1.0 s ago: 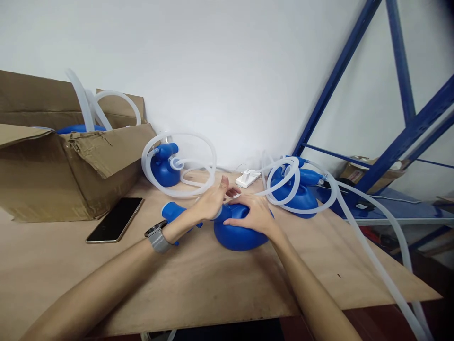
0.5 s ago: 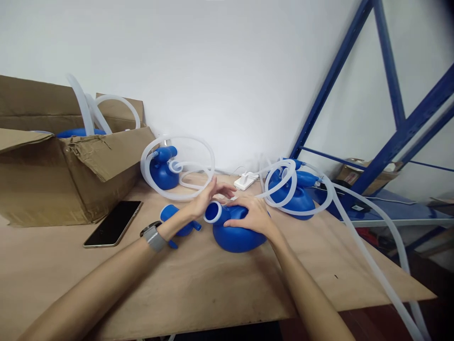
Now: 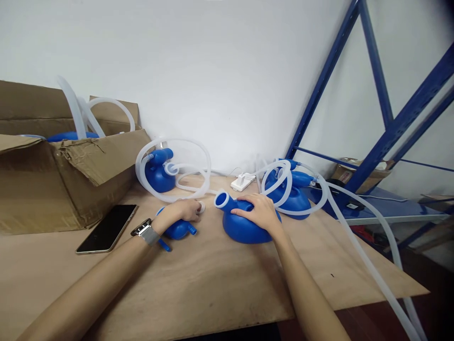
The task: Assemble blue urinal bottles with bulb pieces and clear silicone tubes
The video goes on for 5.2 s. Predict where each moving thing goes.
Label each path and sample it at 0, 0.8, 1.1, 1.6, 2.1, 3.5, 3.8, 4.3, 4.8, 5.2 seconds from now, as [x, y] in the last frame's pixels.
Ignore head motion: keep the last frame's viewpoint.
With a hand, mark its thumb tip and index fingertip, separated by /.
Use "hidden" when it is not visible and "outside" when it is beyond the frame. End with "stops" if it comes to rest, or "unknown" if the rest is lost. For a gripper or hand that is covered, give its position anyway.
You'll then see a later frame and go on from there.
blue urinal bottle: [248, 223] [258, 219] stops
blue bulb piece with handle: [177, 228] [169, 228] [188, 224] [195, 208] [195, 222] [204, 225] [199, 235] [200, 238] [202, 238] [193, 228]
small clear plastic cap: [201, 207] [170, 199] [171, 198] [169, 203] [176, 204] [189, 207] [178, 223] [178, 227] [183, 226] [183, 226]
left hand: [197, 219]/[196, 217] [179, 200]/[172, 206] [172, 195]/[168, 195] [168, 200]/[171, 192] [170, 199]/[172, 195] [194, 217]/[192, 195] [193, 228]/[196, 217] [186, 229]/[199, 202] [197, 219]/[204, 219] [188, 204]/[188, 212]
right hand: [232, 209]/[237, 200] [167, 247]/[165, 218] [192, 234]/[191, 211] [203, 216]/[203, 200] [197, 232]/[195, 203] [207, 209]/[197, 209] [201, 215]/[190, 218] [196, 224]/[184, 225] [200, 221]/[193, 225] [215, 198]/[198, 210]

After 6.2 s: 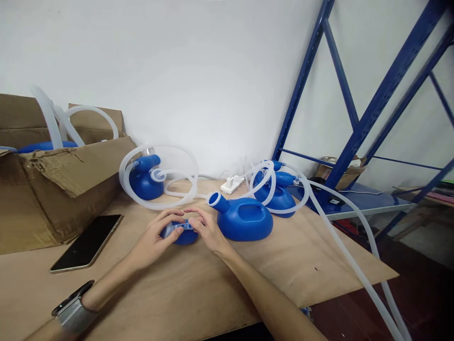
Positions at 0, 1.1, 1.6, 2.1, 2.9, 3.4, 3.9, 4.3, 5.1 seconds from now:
blue bulb piece with handle: [183, 233] [181, 233] [181, 234] [183, 233] [195, 225] [194, 226] [191, 223] [178, 208] [185, 229]
left hand: [181, 227]/[185, 223] [177, 225]/[181, 227] [180, 223]/[180, 227] [182, 225]/[182, 227] [203, 206]/[198, 207] [201, 207]/[205, 201] [198, 215]/[201, 209] [185, 192]/[179, 198] [194, 210]/[197, 208]
right hand: [188, 219]/[182, 212] [184, 229]/[179, 221] [184, 228]/[179, 225] [186, 228]/[181, 225] [204, 211]/[199, 217] [206, 209]/[200, 220] [206, 206]/[199, 214] [196, 212]/[194, 207] [196, 228]/[193, 207]

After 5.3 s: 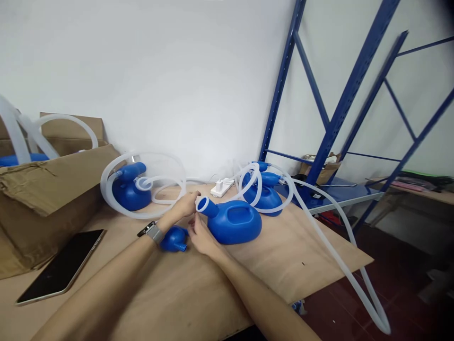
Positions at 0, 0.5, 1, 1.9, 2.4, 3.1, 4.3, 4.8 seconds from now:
clear silicone tube with connector cap: [248, 186] [248, 186] [250, 186] [238, 177] [235, 175] [239, 176] [242, 179] [236, 182]
right hand: [190, 227]/[189, 212] [190, 229]/[181, 228] [189, 228]/[180, 226] [191, 216]/[180, 205] [216, 186]/[215, 181] [228, 186]/[226, 181] [222, 200]/[223, 196] [228, 188]/[228, 200]

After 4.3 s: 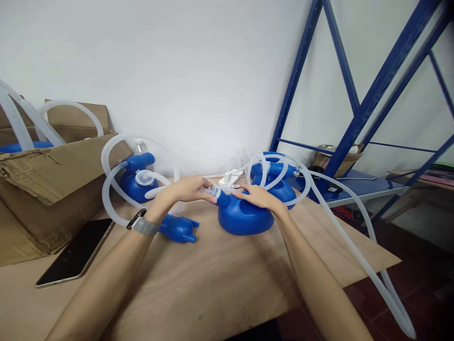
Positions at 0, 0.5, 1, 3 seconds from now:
left hand: [218, 201]/[211, 196] [223, 206]/[210, 201] [215, 208]/[214, 195] [211, 185]/[214, 184]
right hand: [232, 191]/[232, 187] [239, 179]/[237, 191] [233, 182]/[229, 194] unknown

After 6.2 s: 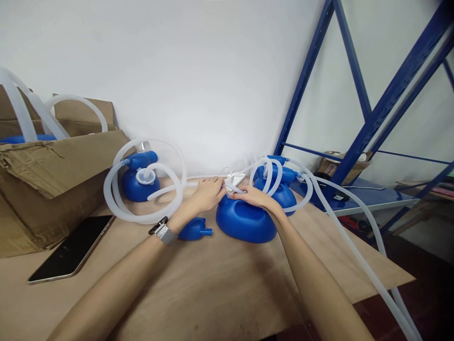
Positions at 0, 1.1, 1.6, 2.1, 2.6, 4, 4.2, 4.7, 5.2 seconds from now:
blue urinal bottle: [245, 221] [245, 220] [242, 217] [242, 208] stops
blue bulb piece with handle: [192, 228] [192, 228] [192, 228] [201, 244] [186, 224] [184, 224] [185, 226] [184, 231] [182, 232]
small clear plastic cap: [164, 227] [164, 227] [164, 227] [162, 231] [160, 236] hidden hidden hidden hidden
clear silicone tube with connector cap: [266, 170] [266, 171] [266, 168] [269, 175] [266, 190] [265, 196] [265, 198] stops
left hand: [224, 187]/[225, 189] [225, 192]/[225, 181] [210, 201]/[214, 194] [199, 257]/[210, 228] [186, 235]/[181, 214] [175, 230]/[180, 212] [173, 232]/[182, 215] [177, 237]/[186, 216] [183, 241]/[185, 223]
right hand: [228, 195]/[231, 194] [229, 193]/[232, 195] [234, 183]/[236, 191] [235, 187]/[236, 180] [231, 213]/[231, 208] [226, 218]/[220, 209] [221, 226]/[219, 213] [216, 233]/[217, 223] [215, 236]/[215, 228]

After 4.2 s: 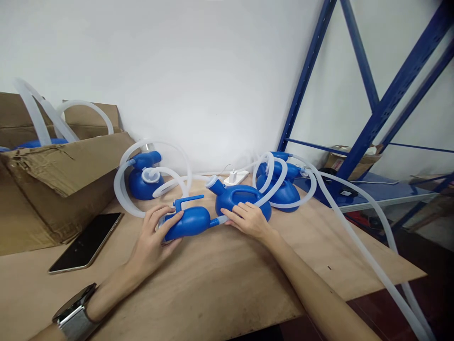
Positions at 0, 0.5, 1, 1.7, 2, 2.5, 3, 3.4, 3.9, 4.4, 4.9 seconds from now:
blue bulb piece with handle: [188, 222] [188, 226] [186, 227] [186, 228] [192, 220] [194, 194] [196, 198] [196, 197] [198, 198] stops
clear silicone tube with connector cap: [267, 194] [266, 195] [265, 196] [261, 195] [264, 190] [264, 179] [264, 187] stops
left hand: [177, 227]/[185, 211] [181, 232]/[189, 211] [187, 236]/[188, 218] [186, 236]/[187, 223] [191, 229]/[193, 218] [197, 204]/[193, 186] [200, 208]/[197, 190] [200, 207]/[195, 188] [201, 208]/[197, 190] [200, 210]/[200, 195] [204, 210]/[198, 192]
right hand: [224, 222]/[221, 210] [219, 229]/[220, 219] [217, 231]/[217, 224] [208, 238]/[210, 228] [210, 224]/[209, 215] [236, 194]/[221, 191] [228, 199]/[222, 206] [230, 198]/[222, 205] [225, 202]/[221, 210] [225, 203]/[221, 213] [225, 204]/[222, 214]

